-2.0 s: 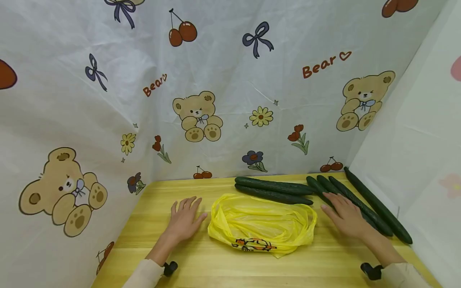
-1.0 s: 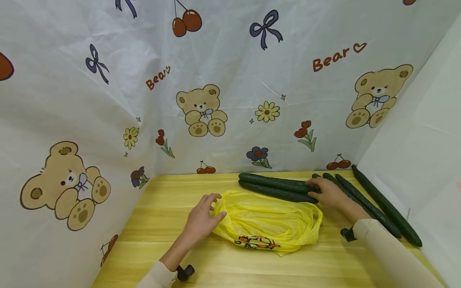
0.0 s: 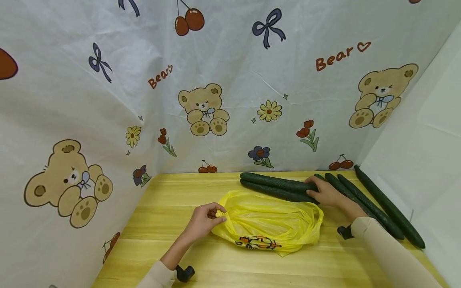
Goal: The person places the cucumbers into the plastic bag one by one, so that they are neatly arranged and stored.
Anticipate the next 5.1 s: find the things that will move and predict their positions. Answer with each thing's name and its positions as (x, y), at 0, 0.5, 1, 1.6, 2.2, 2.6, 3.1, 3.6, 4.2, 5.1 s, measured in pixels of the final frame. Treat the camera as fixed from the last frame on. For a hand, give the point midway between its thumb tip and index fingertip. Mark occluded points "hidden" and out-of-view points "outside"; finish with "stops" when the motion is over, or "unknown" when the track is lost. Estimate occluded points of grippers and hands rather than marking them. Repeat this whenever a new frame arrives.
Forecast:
dark green cucumber: (279, 182) (279, 183) (278, 182) (283, 181) (292, 184) (291, 191) (277, 197) (265, 202) (268, 205) (275, 205)
left hand: (229, 217) (228, 218) (227, 217) (229, 216) (229, 215) (229, 213) (230, 212) (233, 208) (232, 206) (230, 205)
right hand: (309, 188) (301, 187) (301, 184) (309, 182) (321, 187) (319, 192) (304, 196) (288, 201) (290, 202) (299, 202)

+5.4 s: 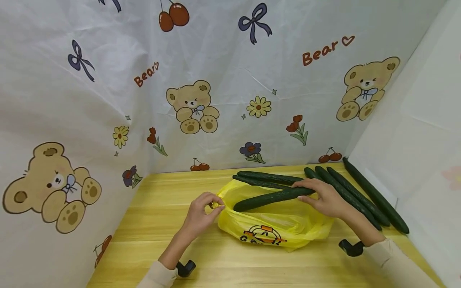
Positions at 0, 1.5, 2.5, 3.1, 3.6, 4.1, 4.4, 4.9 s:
yellow plastic bag: (271, 221) (258, 226) stops
dark green cucumber: (273, 198) (264, 211) stops
dark green cucumber: (267, 184) (267, 184) (270, 186) (270, 186) (270, 183) (275, 184) (283, 183) (289, 198)
right hand: (299, 194) (292, 193) (295, 191) (292, 190) (294, 185) (302, 185) (311, 185) (320, 196)

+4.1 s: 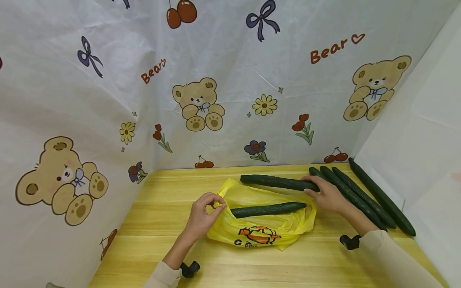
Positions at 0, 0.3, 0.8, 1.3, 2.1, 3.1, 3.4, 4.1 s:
dark green cucumber: (279, 182) (288, 182) (294, 197) (279, 208) (264, 211) (271, 218) stops
left hand: (229, 206) (229, 206) (228, 206) (229, 206) (234, 198) stops
right hand: (307, 185) (316, 185) (325, 196) (308, 204) (281, 208) (276, 206) (280, 201) (290, 190)

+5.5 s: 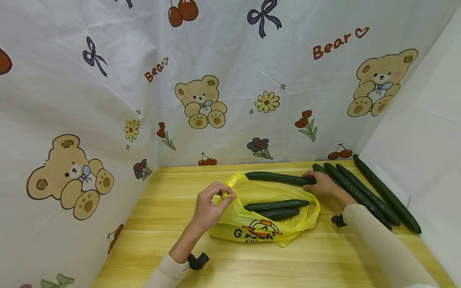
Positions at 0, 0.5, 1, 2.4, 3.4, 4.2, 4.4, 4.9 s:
dark green cucumber: (282, 178) (282, 177) (285, 175) (322, 177) (340, 188) (319, 193) (312, 195) (290, 196)
right hand: (306, 182) (306, 180) (310, 176) (353, 182) (377, 193) (354, 197) (345, 197) (320, 196)

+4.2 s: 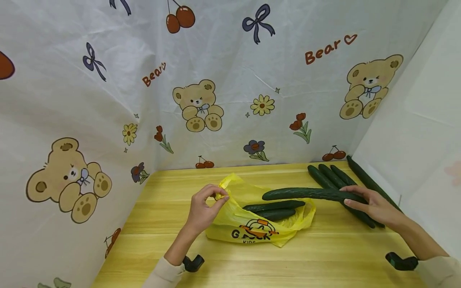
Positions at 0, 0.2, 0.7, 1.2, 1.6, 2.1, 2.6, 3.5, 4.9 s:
dark green cucumber: (314, 193) (308, 194) (286, 196) (270, 194) (258, 200) (256, 193) (255, 196) (257, 200) (261, 199)
right hand: (348, 196) (339, 196) (315, 195) (292, 194) (275, 198) (275, 192) (273, 194) (277, 199) (321, 199)

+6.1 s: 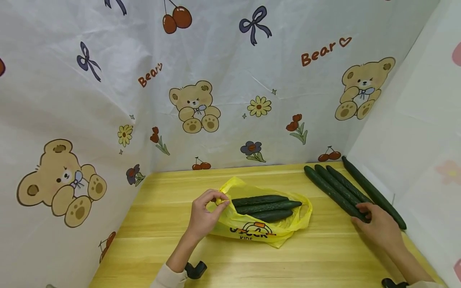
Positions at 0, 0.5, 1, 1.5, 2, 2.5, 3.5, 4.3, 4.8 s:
dark green cucumber: (337, 196) (337, 196) (336, 195) (336, 191) (338, 189) (340, 187) (341, 190) (337, 193) (336, 193)
right hand: (358, 214) (357, 214) (355, 212) (359, 202) (359, 199) (362, 197) (366, 198) (364, 201) (361, 201)

